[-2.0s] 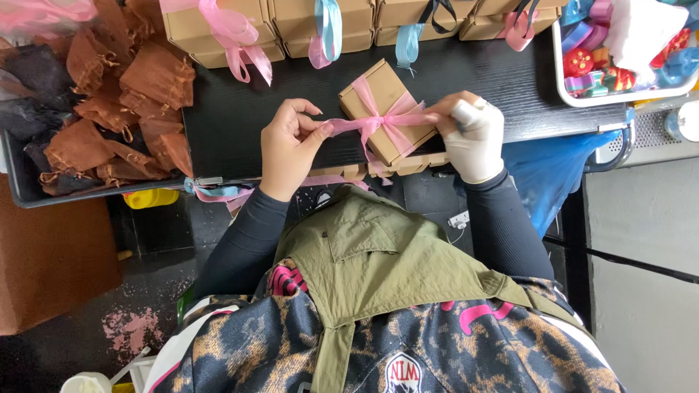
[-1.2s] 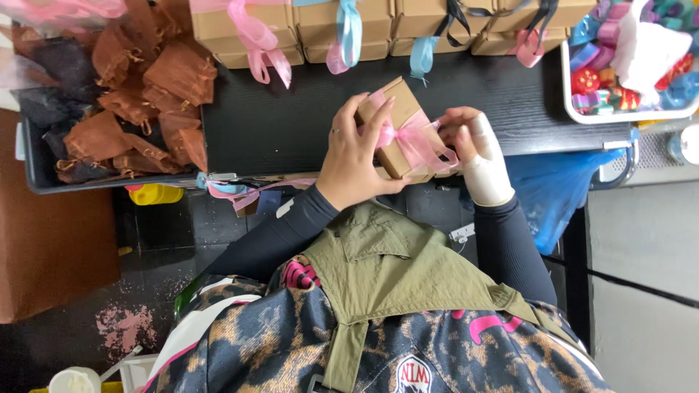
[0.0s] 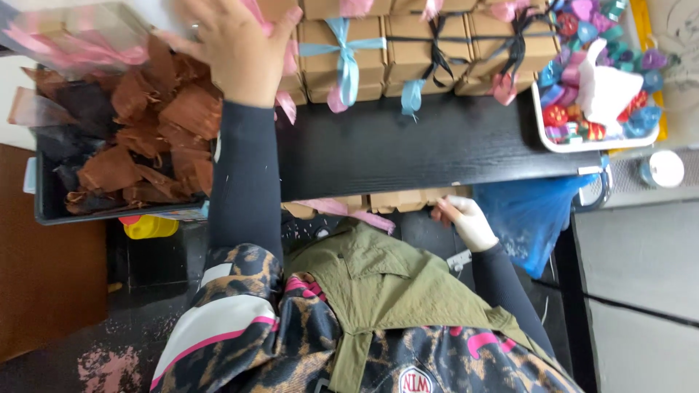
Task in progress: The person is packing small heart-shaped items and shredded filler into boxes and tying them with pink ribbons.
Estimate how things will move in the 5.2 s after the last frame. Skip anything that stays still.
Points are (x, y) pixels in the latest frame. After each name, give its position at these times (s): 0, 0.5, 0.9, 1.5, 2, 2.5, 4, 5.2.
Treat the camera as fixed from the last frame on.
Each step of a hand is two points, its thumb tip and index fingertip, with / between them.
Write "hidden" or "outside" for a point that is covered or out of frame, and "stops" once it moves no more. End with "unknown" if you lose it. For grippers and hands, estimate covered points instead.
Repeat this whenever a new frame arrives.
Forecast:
cardboard box tied with pink ribbon: (268, 16) (279, 73) stops
open cardboard box: hidden hidden hidden (455, 226) (474, 154) (398, 131) (408, 128) (408, 128)
clump of shredded paper filler: hidden hidden hidden hidden hidden hidden (473, 215) (501, 199)
blue plastic bag: (530, 215) (530, 215) (530, 215) (530, 215) (530, 215) (530, 215) (510, 201) (518, 194)
left hand: (298, 14)/outside (354, 166)/(342, 146) (354, 164)/(347, 149) (342, 163)/(338, 155) (393, 231)/(407, 208) (388, 186)/(369, 128) (458, 230)/(456, 206) (446, 218)/(449, 209)
right hand: (441, 203)/(437, 217) (423, 205)/(439, 193) (383, 206)/(392, 202) (478, 260)/(460, 208) (444, 221)/(446, 159) (443, 193)/(443, 176) (494, 200)/(484, 193) (497, 208)/(498, 197)

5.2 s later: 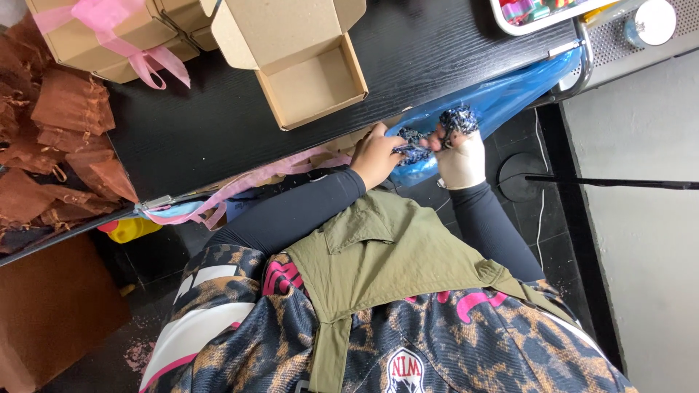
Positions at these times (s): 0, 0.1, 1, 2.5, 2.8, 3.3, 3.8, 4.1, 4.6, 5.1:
clump of shredded paper filler: (457, 120) (456, 119) (491, 120) (450, 146) (409, 150) (337, 175) (334, 139) (322, 126) (298, 97) (300, 107)
blue plastic bag: (475, 109) (479, 107) (458, 121) (475, 113) (468, 130) stops
left hand: (404, 156)/(405, 144) (405, 155)/(404, 144) (409, 148)/(400, 157) (399, 180)/(409, 170) (365, 111)/(416, 125) (282, 98)/(332, 62) (288, 116)/(335, 88) (301, 189)/(288, 84) (340, 94)/(311, 36) (301, 138)/(289, 128)
right hand: (451, 133)/(450, 119) (462, 130)/(456, 116) (484, 119)/(478, 112) (446, 150)/(419, 141) (395, 145)/(384, 127) (325, 205)/(306, 140) (324, 137)/(306, 98) (321, 210)/(299, 124) (357, 114)/(363, 85) (357, 138)/(358, 110)

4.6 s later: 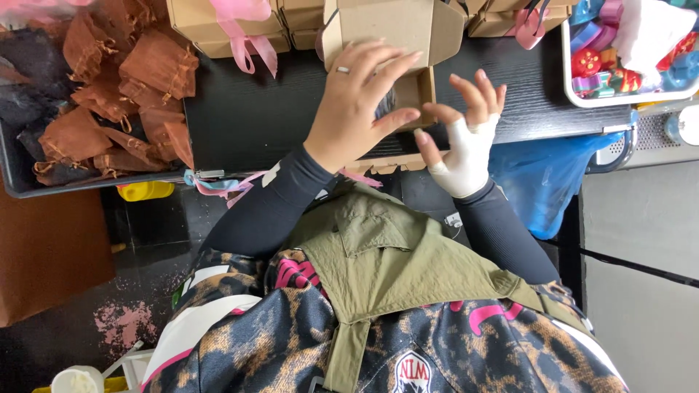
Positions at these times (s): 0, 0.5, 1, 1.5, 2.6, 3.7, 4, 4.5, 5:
open cardboard box: (388, 68) (388, 68) (388, 68) (388, 68) (387, 93) stops
clump of shredded paper filler: (383, 106) (375, 115) (377, 110) (379, 113) (386, 123) stops
white wiping cloth: hidden hidden hidden hidden hidden hidden (474, 149) (434, 152) (408, 145)
purple butterfly-shaped piece: hidden hidden hidden hidden hidden hidden (506, 149) (413, 178) (407, 171)
left hand: (422, 112)/(414, 54) (367, 143)/(359, 132) (377, 166)/(356, 133) (382, 172)/(374, 123) (361, 158)/(350, 123) (317, 133)/(284, 108) (398, 184)/(398, 144) (412, 200)/(412, 146) (405, 176)/(384, 123)
right hand: (417, 133)/(431, 108) (409, 155)/(419, 129) (381, 167)/(391, 130) (383, 168)/(393, 130) (590, 65)/(632, 40) (618, 16)/outside (560, 159)/(488, 124) (473, 172)/(414, 135) (412, 188)/(422, 164)

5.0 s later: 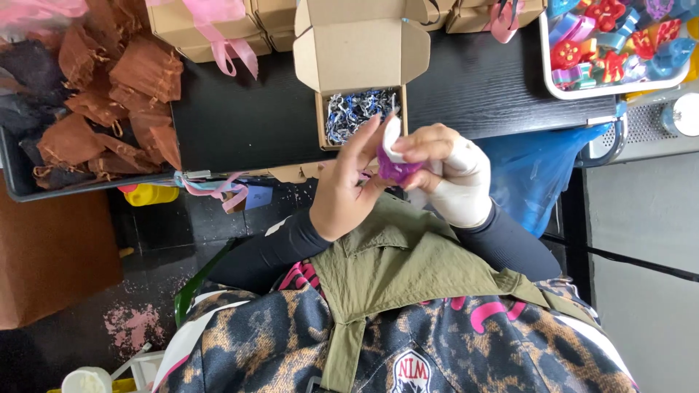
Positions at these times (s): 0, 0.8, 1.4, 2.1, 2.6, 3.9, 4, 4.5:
white wiping cloth: (398, 140) (419, 170) (419, 139) (430, 145) (414, 145) (405, 198) (393, 192) (504, 148)
purple butterfly-shaped piece: (398, 166) (382, 153) (404, 154) (396, 162) (386, 153) (411, 173) (409, 172) (353, 126)
left hand: (396, 171)/(373, 118) (396, 177)/(378, 132) (411, 168)/(400, 104) (412, 188)/(407, 134) (392, 188)/(391, 122) (412, 187)/(424, 148) (404, 197)/(425, 146) (362, 137)/(346, 104)
right hand: (402, 183)/(412, 158) (430, 175)/(434, 169) (414, 157)/(425, 141) (407, 183)/(416, 182) (410, 179)/(400, 168) (407, 189)/(393, 156) (408, 190)/(400, 173) (466, 141)/(477, 136)

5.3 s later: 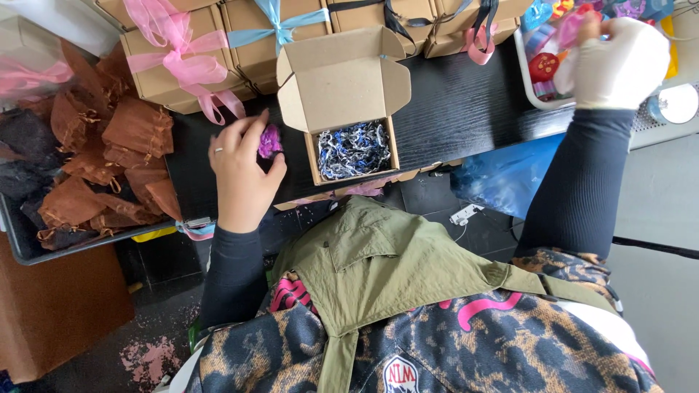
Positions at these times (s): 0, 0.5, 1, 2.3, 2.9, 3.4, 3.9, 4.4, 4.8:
white wiping cloth: (568, 74) (438, 177) (408, 122) (394, 170) (402, 208) (567, 61) (543, 81) (510, 109) (446, 154)
purple butterfly-shaped piece: (269, 141) (232, 137) stops
pink heart-shaped piece: hidden (411, 143) (372, 169) (359, 204) (388, 184) (292, 152) (278, 156) (270, 153) (259, 149)
lilac heart-shaped candle: hidden hidden hidden hidden hidden hidden hidden (449, 107) (384, 173)
left hand: (277, 154)/(264, 115) (399, 180)/(371, 114) (390, 184)/(371, 123) (379, 229)/(382, 182) (385, 197)/(401, 163) (307, 161)/(286, 134) (289, 166)/(277, 143) (306, 157)/(301, 136) (372, 202)/(387, 146)
right hand: (593, 27)/(602, 32) (438, 127)/(427, 139) (439, 140)/(441, 73) (401, 162)/(382, 145) (400, 181)/(378, 176) (536, 49)/(536, 66) (569, 19)/(577, 32) (464, 109)/(472, 112) (385, 192)/(379, 183)

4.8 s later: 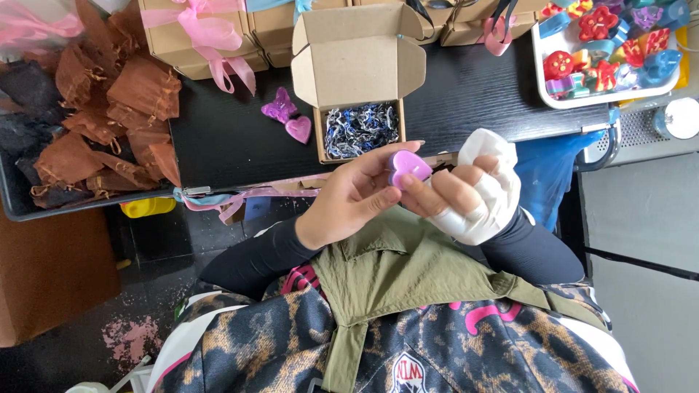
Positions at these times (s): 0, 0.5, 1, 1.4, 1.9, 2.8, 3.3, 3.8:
white wiping cloth: (484, 153) (421, 149) (417, 167) (408, 158) (406, 185) (546, 78) (607, 18) (629, 4)
lilac heart-shaped candle: (410, 169) (402, 178) (396, 170) (376, 146) (408, 170) (369, 160) (316, 146) (292, 130)
left hand: (397, 196)/(414, 143) (386, 182)/(403, 138) (402, 195)/(395, 128) (392, 162)/(376, 116) (416, 193)/(417, 150) (380, 182)/(373, 137) (331, 160)/(312, 131) (297, 140)/(277, 120)
right hand: (406, 189)/(404, 178) (442, 179)/(418, 115) (407, 183)/(410, 152) (406, 170)/(394, 152) (443, 166)/(394, 126) (520, 81)/(563, 56) (571, 44)/(594, 9) (467, 101)/(468, 101)

